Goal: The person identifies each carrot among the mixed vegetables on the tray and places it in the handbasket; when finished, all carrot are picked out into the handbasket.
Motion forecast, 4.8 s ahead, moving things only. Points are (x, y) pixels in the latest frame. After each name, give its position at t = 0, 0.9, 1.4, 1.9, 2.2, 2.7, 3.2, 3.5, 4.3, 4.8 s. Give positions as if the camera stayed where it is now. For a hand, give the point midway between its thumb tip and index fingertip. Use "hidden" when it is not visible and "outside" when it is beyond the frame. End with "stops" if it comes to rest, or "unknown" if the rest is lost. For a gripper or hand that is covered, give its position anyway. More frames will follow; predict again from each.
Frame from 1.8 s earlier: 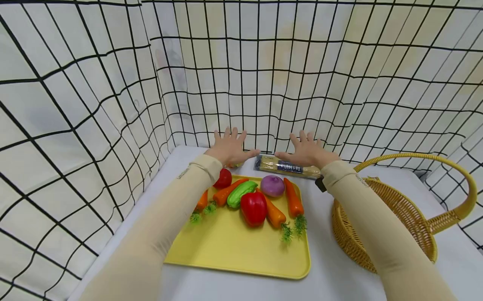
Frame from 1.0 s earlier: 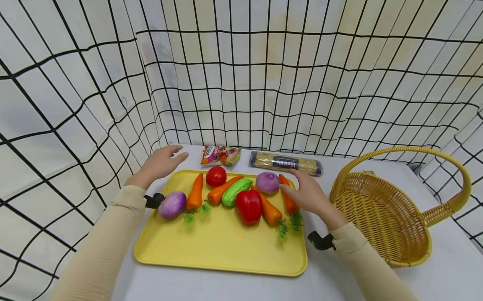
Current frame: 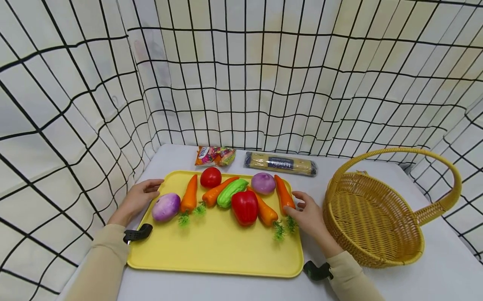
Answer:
orange carrot: (285, 196) (283, 195) (284, 195) (291, 189) (297, 183) (311, 187) (339, 188) (358, 191) (402, 195) (381, 191)
right hand: (278, 199) (278, 198) (282, 198) (288, 192) (295, 190) (319, 192) (350, 191) (370, 191) (419, 197) (390, 193)

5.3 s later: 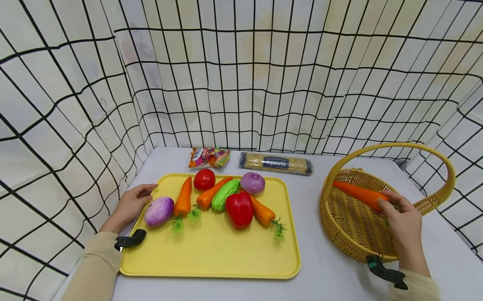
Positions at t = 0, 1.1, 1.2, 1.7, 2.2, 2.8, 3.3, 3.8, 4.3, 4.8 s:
orange carrot: (362, 195) (352, 202) (352, 205) (347, 214) stops
right hand: (367, 194) (350, 203) (350, 204) (357, 196) (327, 192) (270, 207) (259, 209) (255, 215) (256, 218) (266, 214)

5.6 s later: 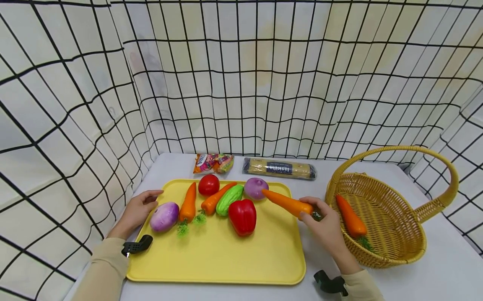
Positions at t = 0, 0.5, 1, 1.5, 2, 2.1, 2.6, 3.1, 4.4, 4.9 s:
orange carrot: (289, 204) (307, 203) (332, 204) (349, 199) (367, 199) (370, 200) (379, 197) (375, 203) (362, 211) (362, 211)
right hand: (291, 206) (313, 202) (344, 198) (361, 197) (382, 194) (385, 195) (391, 196) (376, 201) (365, 193) (299, 202)

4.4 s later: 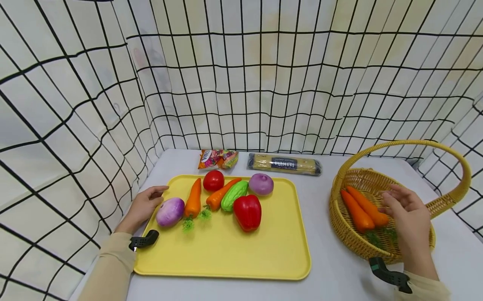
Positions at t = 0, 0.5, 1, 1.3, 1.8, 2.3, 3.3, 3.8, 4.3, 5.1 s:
orange carrot: (220, 194) (220, 194) (220, 194) (220, 194) (219, 193) (219, 191) (222, 203) (222, 204) (221, 203) (223, 198)
right hand: (372, 190) (305, 198) (231, 202) (205, 199) (196, 193) (195, 194) (204, 207) (205, 213) (207, 213) (211, 206)

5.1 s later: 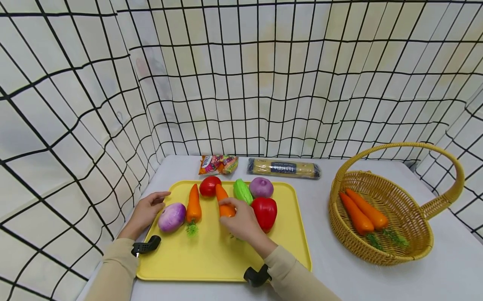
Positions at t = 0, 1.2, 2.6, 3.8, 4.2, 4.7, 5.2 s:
orange carrot: (224, 202) (273, 205) (375, 199) (389, 207) (388, 211) (393, 216) (393, 216)
right hand: (212, 211) (279, 203) (390, 197) (383, 203) (385, 208) (382, 196) (320, 194)

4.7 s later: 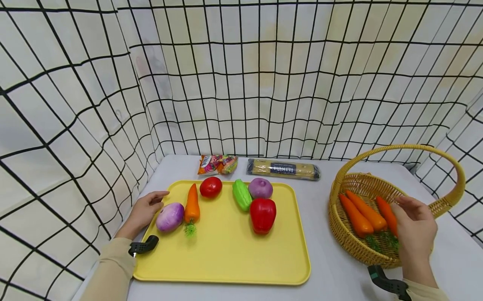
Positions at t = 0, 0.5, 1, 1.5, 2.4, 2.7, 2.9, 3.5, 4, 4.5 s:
orange carrot: (192, 204) (192, 204) (192, 204) (192, 204) (192, 203) (188, 204) (185, 204) (188, 204) (193, 210) (208, 206)
right hand: (382, 198) (320, 196) (234, 202) (201, 203) (180, 205) (178, 209) (175, 210) (179, 215) (188, 223) (202, 215)

